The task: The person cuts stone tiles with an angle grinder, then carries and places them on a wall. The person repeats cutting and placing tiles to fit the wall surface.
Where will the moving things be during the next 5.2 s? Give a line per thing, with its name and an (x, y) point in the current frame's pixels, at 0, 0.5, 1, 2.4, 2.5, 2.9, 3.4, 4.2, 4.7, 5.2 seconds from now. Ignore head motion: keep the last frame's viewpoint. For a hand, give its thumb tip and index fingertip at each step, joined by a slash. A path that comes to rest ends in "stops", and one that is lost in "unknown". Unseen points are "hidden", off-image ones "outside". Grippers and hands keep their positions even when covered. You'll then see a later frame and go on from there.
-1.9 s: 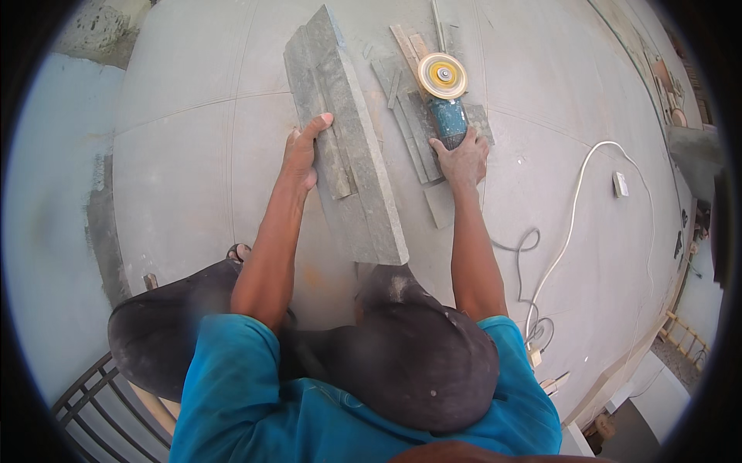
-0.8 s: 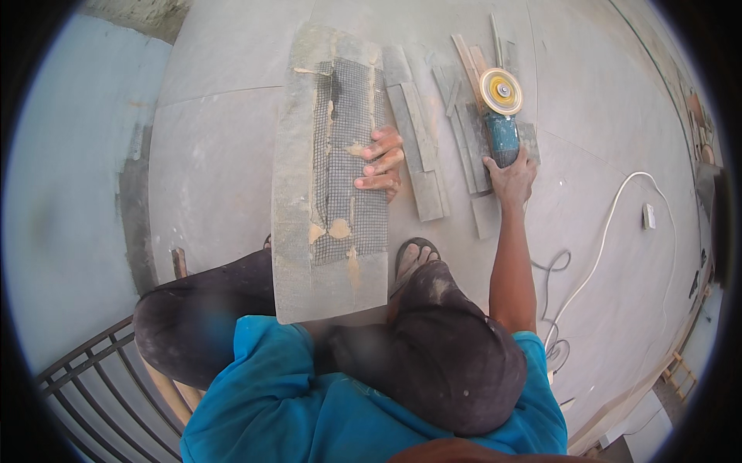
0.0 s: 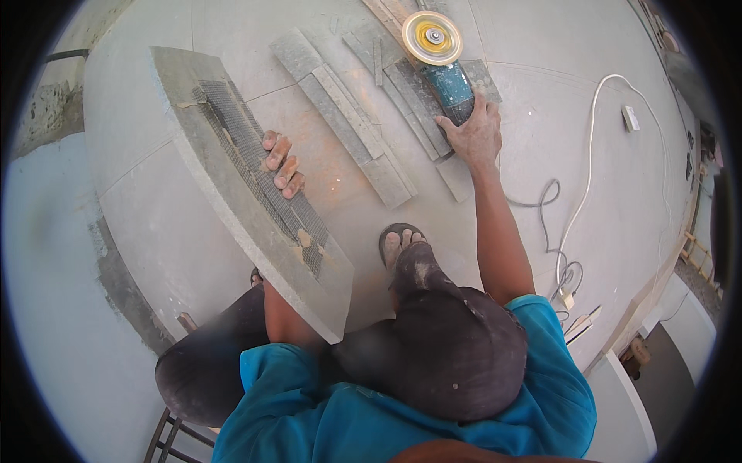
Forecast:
grey stacked-stone tile panel: (249, 185) (255, 129) (248, 217) hidden hidden hidden hidden hidden hidden hidden
left hand: (236, 156)/(267, 146) (253, 136)/(243, 128) (237, 207)/(221, 214) unknown

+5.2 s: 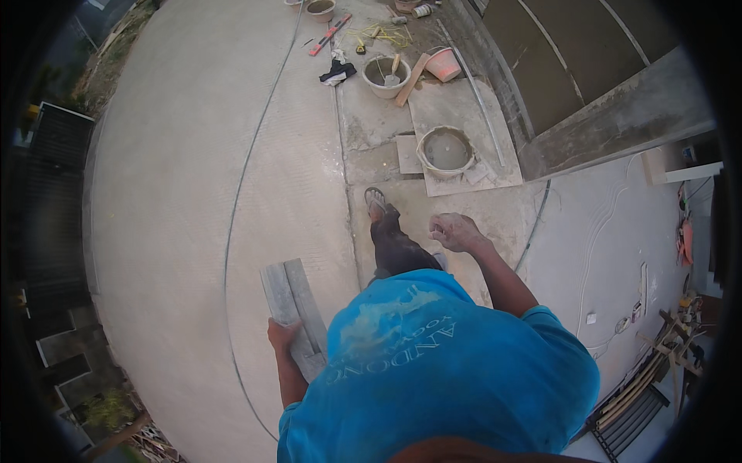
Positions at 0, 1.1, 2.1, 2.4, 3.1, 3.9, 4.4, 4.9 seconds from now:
grey stacked-stone tile panel: (297, 317) (252, 68) outside outside outside hidden hidden hidden
left hand: (301, 321)/(278, 319) (246, 76)/(237, 66) outside outside outside unknown
right hand: (432, 234)/(435, 229) (327, 38)/(334, 34) outside outside outside unknown

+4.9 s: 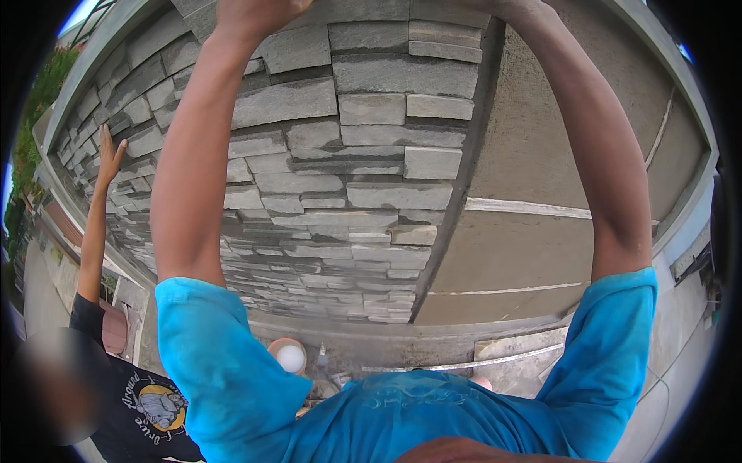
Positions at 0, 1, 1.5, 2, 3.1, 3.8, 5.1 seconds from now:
grey stacked-stone tile panel: (359, 7) outside outside outside outside outside outside
left hand: outside outside outside outside (303, 5)/outside (300, 12)/outside (298, 4)/outside

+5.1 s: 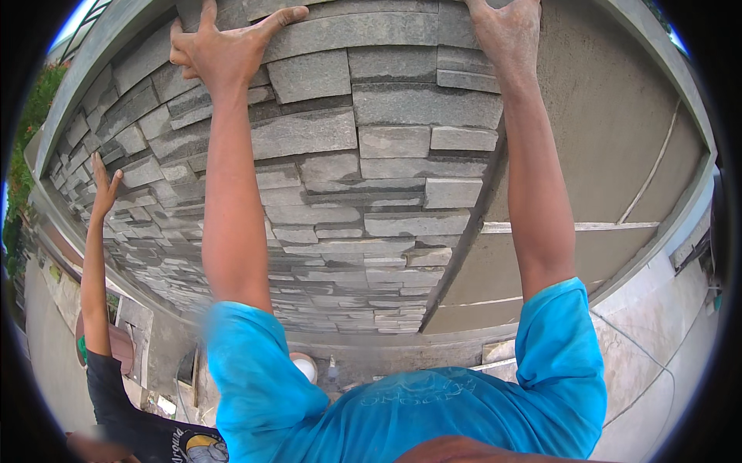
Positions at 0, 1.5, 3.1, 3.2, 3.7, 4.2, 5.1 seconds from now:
grey stacked-stone tile panel: (365, 16) hidden (406, 38) (385, 37) (387, 33) (344, 3) (339, 1)
left hand: (299, 23)/(207, 6) (268, 8)/outside (269, 10)/outside (289, 10)/outside outside (331, 7)/outside outside
right hand: outside outside outside outside outside (415, 30)/outside (440, 5)/outside

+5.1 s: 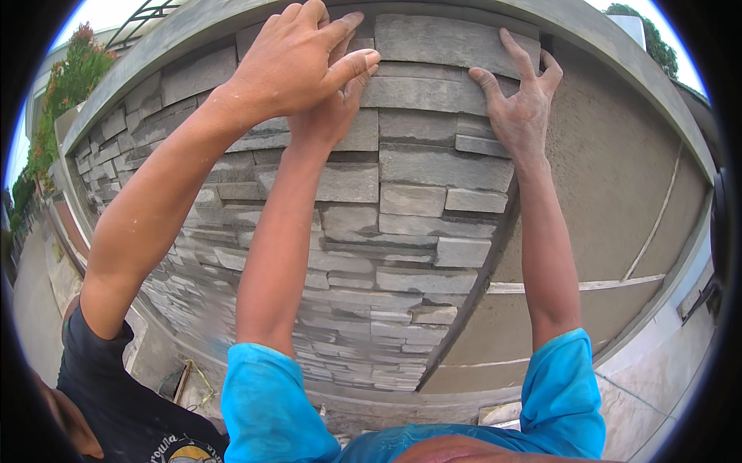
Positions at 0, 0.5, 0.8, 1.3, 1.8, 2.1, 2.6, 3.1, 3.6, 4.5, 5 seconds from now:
grey stacked-stone tile panel: (388, 63) (377, 64) (369, 64) (349, 66) (338, 69) (323, 79) (312, 95) (291, 80) (233, 116) outside outside
left hand: (364, 51)/(349, 10) (355, 70)/(341, 14) (346, 80)/(333, 20) (303, 126)/(271, 60) (295, 87)/(255, 57) (270, 91)/(241, 61) (228, 97)/(220, 68) (240, 101)/(220, 72) (201, 129)/(123, 114) outside/(357, 430) outside
right hand: (469, 74)/(500, 35) (461, 71)/(508, 30) (455, 68)/(519, 30) (448, 71)/(517, 33) (439, 70)/(515, 33) (437, 66)/(520, 25) (436, 65)/(520, 22) (404, 75)/(504, 21) (385, 123)/(529, 38) outside outside

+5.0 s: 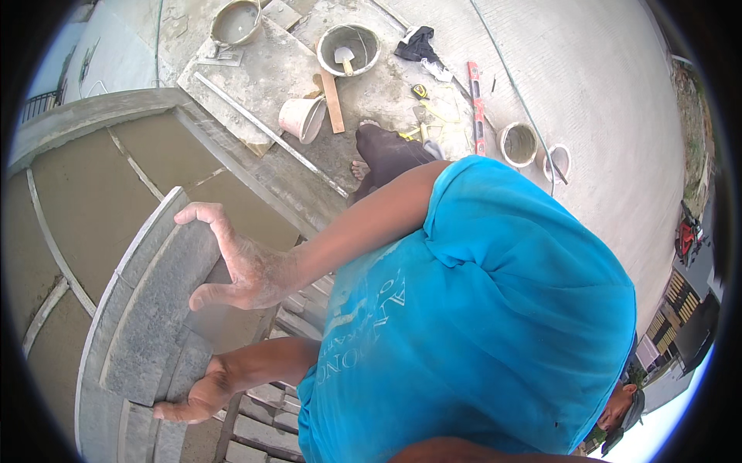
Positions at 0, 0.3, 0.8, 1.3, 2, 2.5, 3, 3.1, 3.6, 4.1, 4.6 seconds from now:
grey stacked-stone tile panel: (145, 365) (140, 138) outside outside hidden hidden hidden hidden hidden hidden hidden
left hand: (148, 404)/(132, 387) (88, 174)/(99, 157) outside unknown
right hand: (202, 311)/(186, 214) (334, 151)/(354, 43) outside unknown

